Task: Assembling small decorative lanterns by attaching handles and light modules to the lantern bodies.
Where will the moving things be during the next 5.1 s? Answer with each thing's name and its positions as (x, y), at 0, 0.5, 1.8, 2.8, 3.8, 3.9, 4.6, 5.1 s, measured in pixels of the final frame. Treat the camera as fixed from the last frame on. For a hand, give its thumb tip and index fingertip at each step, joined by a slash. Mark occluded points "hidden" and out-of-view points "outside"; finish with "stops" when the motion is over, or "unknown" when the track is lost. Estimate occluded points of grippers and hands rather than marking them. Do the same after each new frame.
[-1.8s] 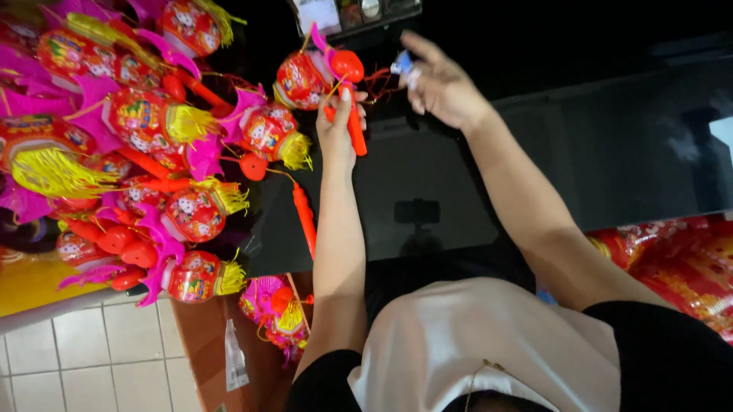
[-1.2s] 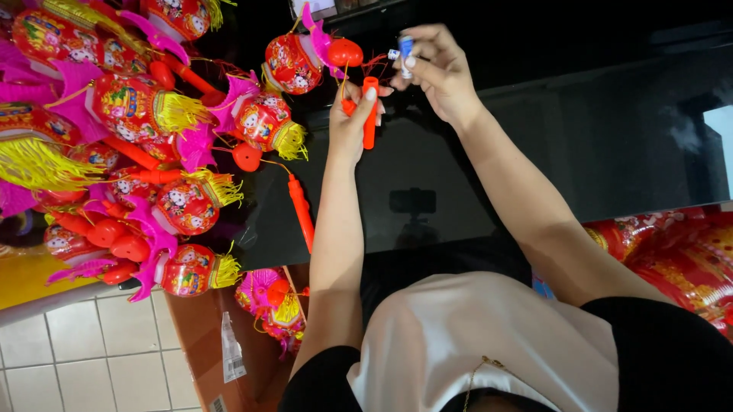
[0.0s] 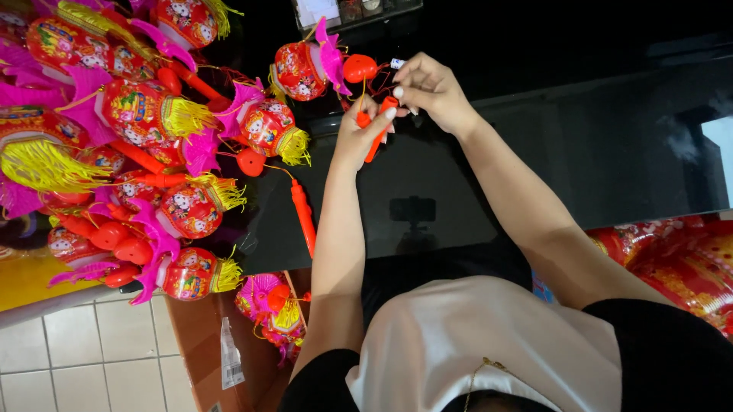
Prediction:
red lantern with pink top and yellow tassel: (301, 71) (301, 71) (301, 71) (301, 71) (301, 71) (301, 71) (279, 55) (285, 54)
red plastic lantern handle: (379, 130) (370, 123) (372, 126) (377, 129) (363, 113) (362, 111) (388, 116) (386, 117)
blue and white battery: (399, 64) (401, 65) (405, 67) (396, 78) (350, 82) (350, 82) hidden hidden
left hand: (392, 112)/(370, 120) (375, 101)/(361, 116) (379, 99)/(364, 116) (390, 109)/(366, 120) (356, 92)/(347, 110) (359, 85)/(353, 107) (337, 91)/(345, 83) (363, 89)/(360, 90)
right hand: (394, 91)/(398, 81) (407, 80)/(401, 55) (405, 71)/(411, 50) (394, 81)/(403, 61) (366, 124)/(375, 92) (364, 124)/(372, 102) (387, 125)/(384, 111) (386, 125)/(389, 111)

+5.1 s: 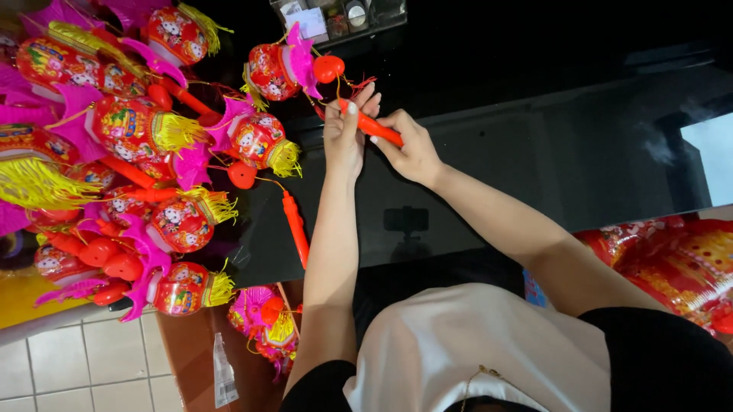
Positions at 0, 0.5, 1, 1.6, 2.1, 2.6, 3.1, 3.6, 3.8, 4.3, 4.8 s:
red plastic lantern handle: (378, 129) (376, 118) (383, 121) (387, 132) stops
left hand: (354, 103)/(352, 103) (357, 104)/(359, 92) (368, 109)/(362, 91) (373, 114)/(370, 95) (375, 114)/(373, 96) (372, 111)/(367, 91) (377, 114)/(371, 95) (373, 114)/(372, 95) (374, 113)/(368, 96) (379, 116)/(373, 95) (381, 119)/(375, 99)
right hand: (378, 137)/(380, 123) (387, 123)/(380, 119) (388, 121)/(384, 122) (387, 127)/(380, 131) (390, 121)/(380, 130) (389, 122)/(382, 123) (390, 122)/(384, 119) (392, 118)/(379, 129) (385, 129)/(378, 123) (391, 118)/(374, 130) (391, 117)/(379, 131)

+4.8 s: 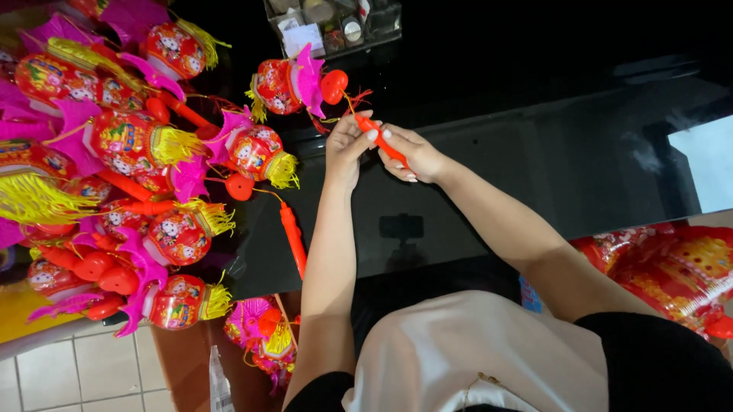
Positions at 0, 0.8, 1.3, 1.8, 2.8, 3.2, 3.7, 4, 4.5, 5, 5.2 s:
red lantern with pink top and yellow tassel: (282, 86) (282, 86) (282, 86) (293, 90) (384, 104) (391, 160) (345, 133) (345, 133) (349, 131) stops
red plastic lantern handle: (386, 145) (392, 147) (393, 149) (412, 115) (446, 108) (439, 97) (419, 109) (414, 120) (413, 123) (413, 119) (414, 116)
left hand: (376, 132)/(370, 112) (377, 132)/(369, 110) (374, 129)/(374, 120) (337, 117)/(322, 107) (326, 122)/(281, 105) (350, 154)/(373, 135) (313, 129)/(342, 114) (313, 129)/(336, 118) (323, 124)/(340, 118) stops
right hand: (386, 130)/(374, 144) (392, 125)/(376, 138) (384, 132)/(372, 133) (409, 105)/(401, 100) (438, 113)/(446, 87) (451, 92)/(420, 85) (422, 96)/(408, 102) (411, 105)/(398, 109) (408, 105)/(397, 108) (411, 101)/(398, 109) (413, 98)/(402, 108)

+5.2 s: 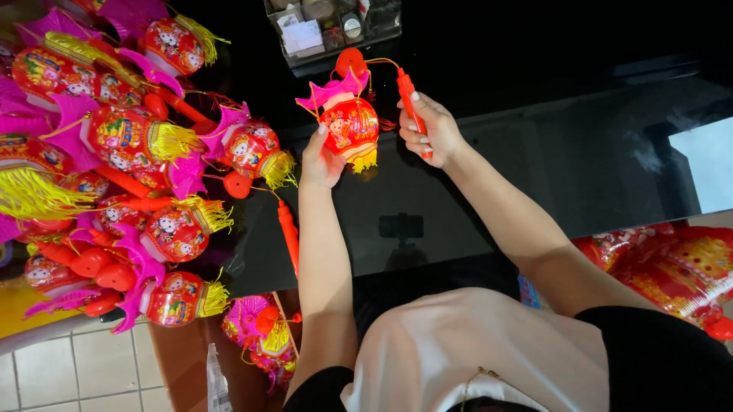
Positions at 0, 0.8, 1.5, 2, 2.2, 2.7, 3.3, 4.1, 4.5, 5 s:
red lantern with pink top and yellow tassel: (349, 126) (349, 124) (350, 124) (350, 125) (357, 133) (364, 135) stops
red plastic lantern handle: (413, 113) (408, 119) (408, 118) (410, 119) (409, 119) (406, 121) (405, 124) stops
left hand: (323, 124)/(341, 115) (324, 123)/(342, 116) (326, 124)/(343, 116) (327, 125)/(341, 113) (332, 135)/(349, 117) (342, 139)/(356, 116) stops
right hand: (413, 95)/(401, 105) (403, 104)/(393, 107) (405, 100)/(394, 107) (407, 101)/(392, 110) (408, 102)/(392, 116) (407, 102)/(391, 111) (401, 104)/(395, 114) (396, 106)/(389, 113) stops

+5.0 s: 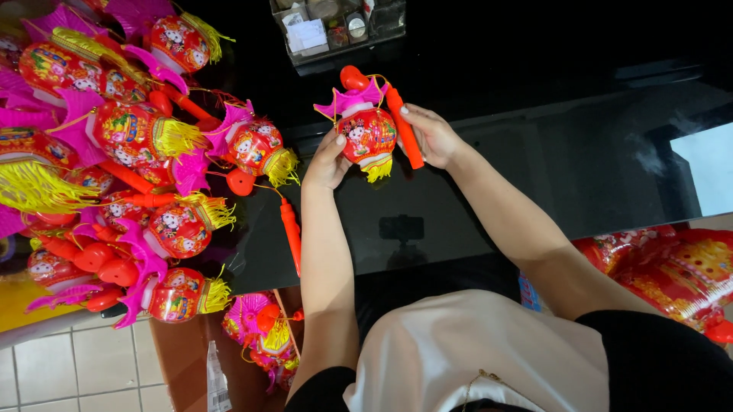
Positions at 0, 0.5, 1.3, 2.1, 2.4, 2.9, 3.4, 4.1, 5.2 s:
left hand: (345, 137)/(358, 119) (344, 135)/(358, 118) (342, 135)/(356, 118) (342, 134)/(357, 119) (341, 134)/(355, 120) (337, 130)/(351, 116) (331, 127)/(346, 113) (332, 126)/(347, 113) (356, 145)/(371, 132)
right hand: (399, 104)/(389, 112) (398, 105)/(390, 113) (401, 113)/(388, 115) (403, 104)/(396, 115) (406, 101)/(395, 112) (403, 108)/(397, 121) (402, 107)/(392, 120) (398, 111)/(387, 118) (408, 117)/(405, 131)

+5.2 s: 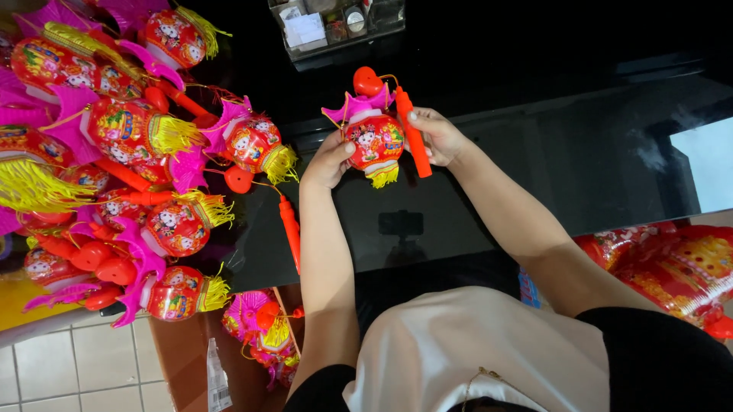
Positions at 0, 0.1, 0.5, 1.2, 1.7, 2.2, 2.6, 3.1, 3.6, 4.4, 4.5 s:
red lantern with pink top and yellow tassel: (374, 141) (374, 141) (371, 135) (385, 169) (386, 186) (393, 202) (339, 167) (318, 166) stops
red plastic lantern handle: (413, 134) (413, 134) (408, 132) (439, 163) (432, 182) (440, 200) (433, 145) (414, 131) (414, 137) stops
left hand: (357, 143)/(371, 130) (357, 142)/(371, 130) (354, 135)/(364, 129) (345, 155)/(395, 164) (402, 224)/(379, 170) (388, 225)/(374, 193) (363, 177)/(319, 153) (428, 166)/(397, 148) (404, 123)/(416, 106) (413, 125)/(418, 113) (412, 125)/(418, 112)
right hand: (409, 114)/(406, 128) (408, 113)/(405, 128) (404, 112)/(398, 125) (449, 134)/(421, 150) (421, 176)/(413, 167) (436, 228)/(431, 216) (423, 132)/(414, 123) (415, 127)/(403, 132) (414, 129)/(397, 130) (413, 132)/(399, 141) (413, 134)/(398, 138)

